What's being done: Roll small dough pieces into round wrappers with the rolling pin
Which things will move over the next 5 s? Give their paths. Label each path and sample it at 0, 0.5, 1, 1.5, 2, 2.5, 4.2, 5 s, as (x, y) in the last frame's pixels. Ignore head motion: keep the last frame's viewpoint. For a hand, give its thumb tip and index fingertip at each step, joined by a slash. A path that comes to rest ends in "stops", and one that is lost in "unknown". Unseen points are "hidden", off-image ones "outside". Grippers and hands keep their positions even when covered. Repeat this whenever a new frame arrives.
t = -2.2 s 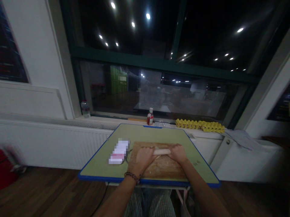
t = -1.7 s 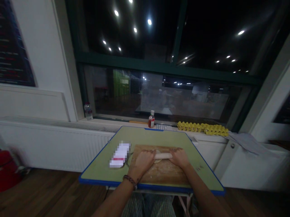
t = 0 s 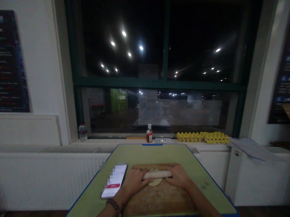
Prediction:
wooden rolling pin: (158, 175) (159, 173) (158, 173) (158, 173) (159, 171) (158, 168) (160, 171) (159, 175)
left hand: (152, 179)/(147, 174) (153, 177)/(147, 175) (152, 173)/(150, 166) (151, 170)/(151, 165) (151, 166)/(150, 161) (152, 162)/(150, 157) (152, 167)/(152, 165) (155, 169)/(154, 164)
right hand: (166, 178)/(162, 169) (165, 178)/(164, 170) (167, 166)/(168, 169) (168, 165)/(168, 166) (168, 164)/(165, 161) (165, 162)/(164, 159) (164, 164)/(165, 162) (165, 169)/(163, 168)

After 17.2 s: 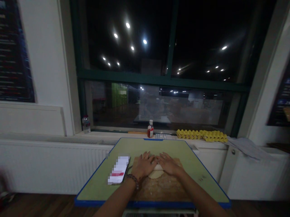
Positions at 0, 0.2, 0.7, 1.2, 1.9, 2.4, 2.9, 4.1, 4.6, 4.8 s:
left hand: (157, 160)/(155, 158) (157, 163)/(156, 160) (159, 166)/(157, 162) (156, 160)/(156, 161) (157, 158)/(153, 158) (154, 157)/(151, 157) (154, 157)/(151, 157) unknown
right hand: (159, 161)/(156, 158) (159, 162)/(156, 159) (159, 165)/(155, 161) (159, 160)/(156, 159) (161, 154)/(161, 155) (165, 152)/(168, 155) stops

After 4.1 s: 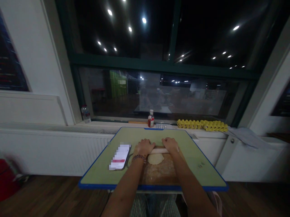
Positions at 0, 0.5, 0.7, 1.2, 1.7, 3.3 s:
right hand: (164, 139)/(165, 142) (165, 140)/(167, 142) (165, 140)/(167, 142) (165, 140)/(166, 143) (165, 140)/(166, 143) (164, 149)/(163, 148)

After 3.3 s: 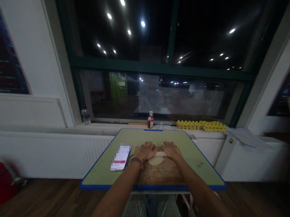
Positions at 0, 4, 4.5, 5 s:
left hand: (157, 149)/(155, 147) (158, 149)/(156, 150) (159, 149)/(158, 149) (161, 156)/(159, 149)

